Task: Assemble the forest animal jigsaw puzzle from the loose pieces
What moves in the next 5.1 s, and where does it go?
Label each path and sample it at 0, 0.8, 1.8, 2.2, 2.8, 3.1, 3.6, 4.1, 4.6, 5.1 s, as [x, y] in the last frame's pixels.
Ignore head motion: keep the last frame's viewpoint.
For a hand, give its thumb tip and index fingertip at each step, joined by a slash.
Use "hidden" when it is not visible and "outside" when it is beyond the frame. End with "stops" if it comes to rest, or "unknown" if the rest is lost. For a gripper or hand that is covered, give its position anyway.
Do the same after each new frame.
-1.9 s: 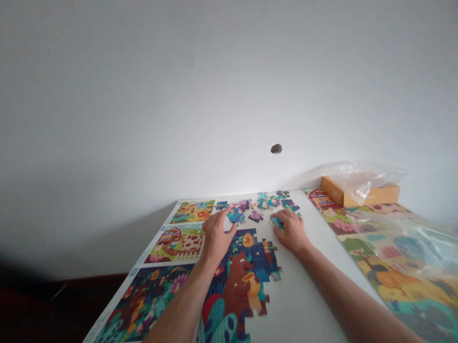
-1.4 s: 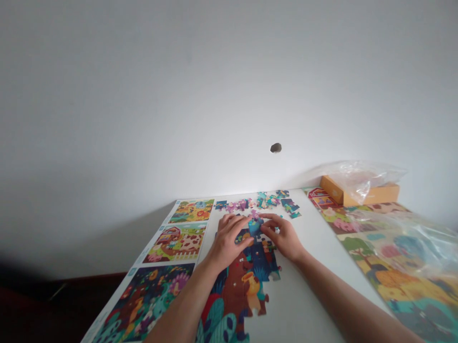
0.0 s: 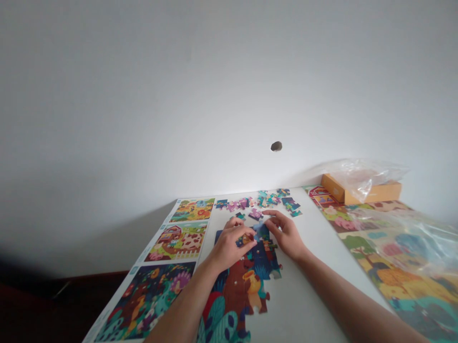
dark blue and teal puzzle piece: [260, 230] [263, 223] [263, 229] [262, 230] [274, 219] [275, 218] [276, 223] [276, 221] [276, 218] [270, 219]
left hand: [254, 241]/[254, 236] [245, 234]/[252, 229] [246, 235]/[253, 232] [246, 235]/[253, 232] [246, 236]/[254, 234] [237, 226]/[240, 220] [235, 226]/[235, 220] [236, 226]/[238, 219] [243, 231]/[248, 226] [246, 235]/[250, 227]
right hand: [266, 222]/[263, 214] [271, 223]/[267, 218] [271, 226]/[264, 222] [270, 227]/[265, 223] [281, 217]/[279, 214] [279, 219]/[277, 213] [272, 228]/[269, 222] [275, 225]/[270, 222] [277, 218]/[281, 209] [267, 223]/[268, 211]

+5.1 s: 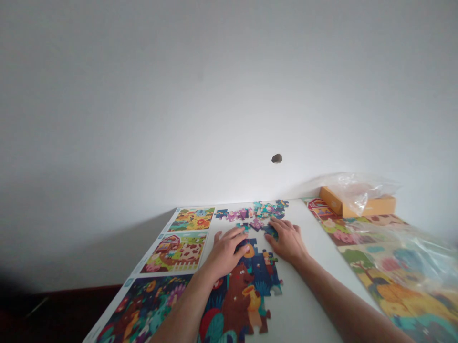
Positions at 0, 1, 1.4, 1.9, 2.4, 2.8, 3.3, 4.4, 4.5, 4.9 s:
navy puzzle piece with yellow marking: hidden hidden hidden hidden [292, 209] [279, 228] [265, 239] [264, 242] stops
left hand: [246, 247]/[250, 238] [235, 243]/[248, 237] [236, 243]/[248, 237] [236, 243]/[249, 237] [237, 243]/[251, 238] [239, 246]/[254, 246] [252, 248]/[254, 231] [251, 250]/[256, 240] [250, 249]/[257, 243] [246, 247]/[256, 254]
right hand: [267, 234]/[268, 222] [286, 217]/[283, 213] [287, 217]/[289, 207] [288, 210]/[289, 210] [288, 211]/[293, 204] [275, 227]/[278, 237] [267, 236]/[268, 243] [270, 239]/[265, 233] stops

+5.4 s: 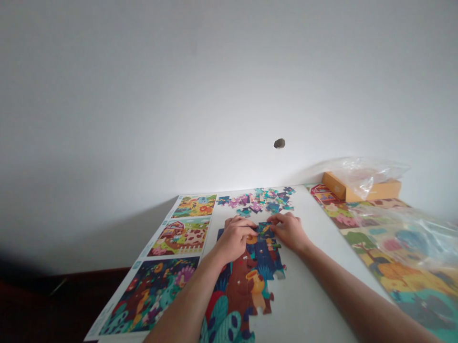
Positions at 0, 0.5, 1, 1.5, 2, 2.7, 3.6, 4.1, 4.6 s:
navy puzzle piece with yellow marking: [266, 229] [265, 229] [265, 230] [266, 231] [266, 231] [267, 228] [282, 219] [295, 215] [293, 213]
left hand: [248, 232]/[259, 237] [247, 234]/[264, 235] [245, 232]/[259, 232] [245, 232]/[259, 231] [245, 232]/[259, 230] [244, 233]/[259, 224] [239, 225]/[244, 220] stops
right hand: [272, 225]/[267, 221] [272, 227]/[267, 224] [267, 230]/[264, 224] [266, 233]/[263, 225] [265, 231]/[262, 225] [265, 233]/[261, 221] [286, 214]/[281, 212] [302, 211]/[295, 210] [290, 212]/[286, 207]

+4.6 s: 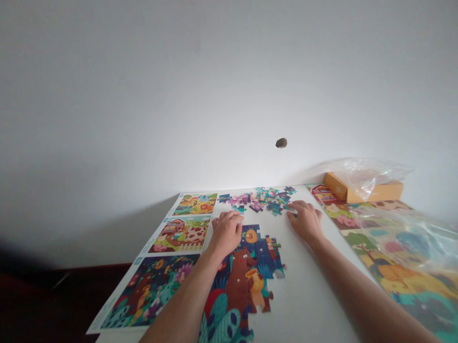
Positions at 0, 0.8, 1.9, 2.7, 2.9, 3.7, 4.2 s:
dark blue and teal puzzle piece: [275, 208] [269, 214] [264, 219] [268, 219] [270, 218] [274, 217] [272, 221]
left hand: [240, 223]/[246, 220] [241, 223]/[248, 221] [252, 232]/[262, 226] [250, 232]/[262, 231] [250, 231]/[261, 230] [251, 233]/[259, 226] [250, 232]/[259, 226]
right hand: [291, 212]/[287, 207] [278, 218]/[274, 216] [269, 224]/[269, 215] [274, 224]/[270, 215] [279, 221]/[270, 214] [275, 223]/[274, 213] [281, 227]/[270, 219]

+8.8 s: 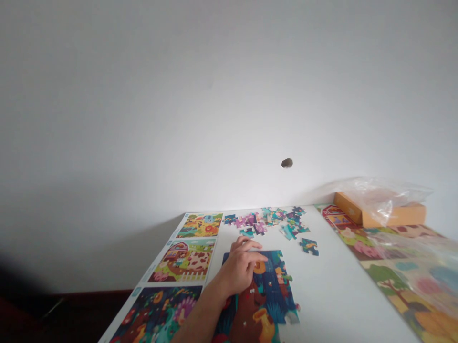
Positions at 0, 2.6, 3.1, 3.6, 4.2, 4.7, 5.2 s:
navy puzzle piece with yellow marking: [309, 247] [309, 247] [309, 247] [309, 247] [309, 247] [292, 257] [291, 259]

